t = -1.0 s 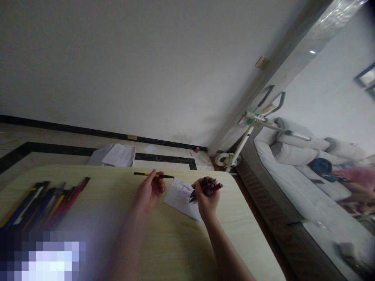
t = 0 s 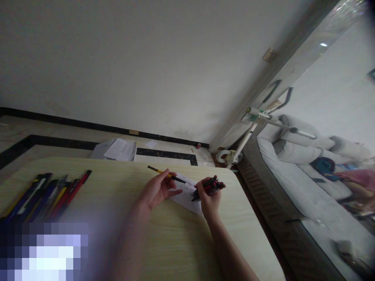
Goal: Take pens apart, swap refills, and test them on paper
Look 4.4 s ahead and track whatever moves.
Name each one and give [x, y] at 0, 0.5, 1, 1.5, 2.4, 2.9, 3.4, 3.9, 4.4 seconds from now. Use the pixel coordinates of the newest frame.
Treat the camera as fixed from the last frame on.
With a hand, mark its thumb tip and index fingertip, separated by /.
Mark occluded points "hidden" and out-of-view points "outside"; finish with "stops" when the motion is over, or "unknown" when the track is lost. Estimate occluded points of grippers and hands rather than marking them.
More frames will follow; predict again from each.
bunch of red and black pens: [209, 188] [217, 188] [237, 189] [236, 188] [234, 190] stops
right hand: [199, 183]/[201, 185] [209, 181]/[213, 182] [230, 186]/[233, 182] [230, 183]/[237, 182] [229, 185]/[235, 179] [228, 182]/[234, 177] [228, 182]/[230, 172] [224, 182]/[222, 172] [225, 181]/[222, 174]

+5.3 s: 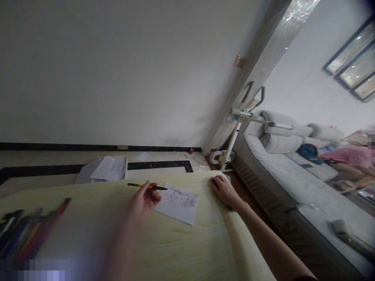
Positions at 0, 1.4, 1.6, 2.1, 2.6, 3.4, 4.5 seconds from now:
right hand: [214, 186]/[211, 180] [164, 193]/[166, 182] [175, 197]/[176, 186] [222, 196]/[232, 185] [219, 193]/[227, 185] [217, 190]/[224, 185] [170, 185]/[171, 180]

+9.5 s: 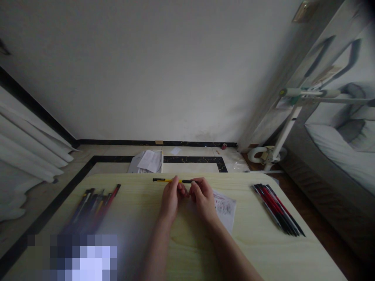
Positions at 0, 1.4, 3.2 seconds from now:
right hand: [194, 183]/[193, 182] [193, 185]/[191, 185] [192, 184]/[192, 195]

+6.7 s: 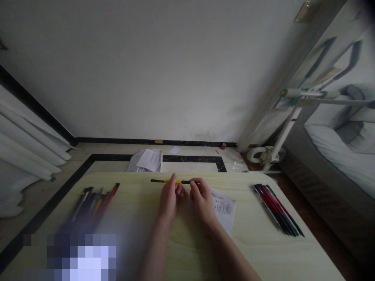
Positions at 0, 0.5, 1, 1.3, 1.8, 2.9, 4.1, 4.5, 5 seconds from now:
right hand: [193, 184]/[190, 184] [192, 184]/[190, 187] [193, 184]/[191, 190] [193, 184]/[191, 194] [192, 184]/[190, 183] [191, 184]/[190, 195] [191, 184]/[190, 186] [192, 184]/[191, 188] [190, 185]/[190, 189]

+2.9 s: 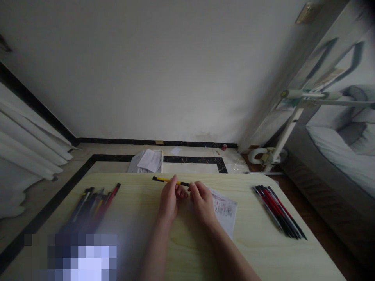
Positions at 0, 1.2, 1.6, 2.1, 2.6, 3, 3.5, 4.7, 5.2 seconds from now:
left hand: [177, 177]/[176, 189] [179, 178]/[180, 187] [180, 178]/[179, 186] [179, 179]/[180, 187] [181, 179]/[180, 187] [180, 178]/[183, 180] [180, 179]/[183, 180] unknown
right hand: [192, 185]/[191, 196] [192, 185]/[191, 187] [193, 185]/[192, 189] [191, 186]/[190, 190] [193, 185]/[192, 184] [193, 185]/[191, 184] [193, 185]/[191, 190] [193, 184]/[190, 192] [194, 184]/[191, 196]

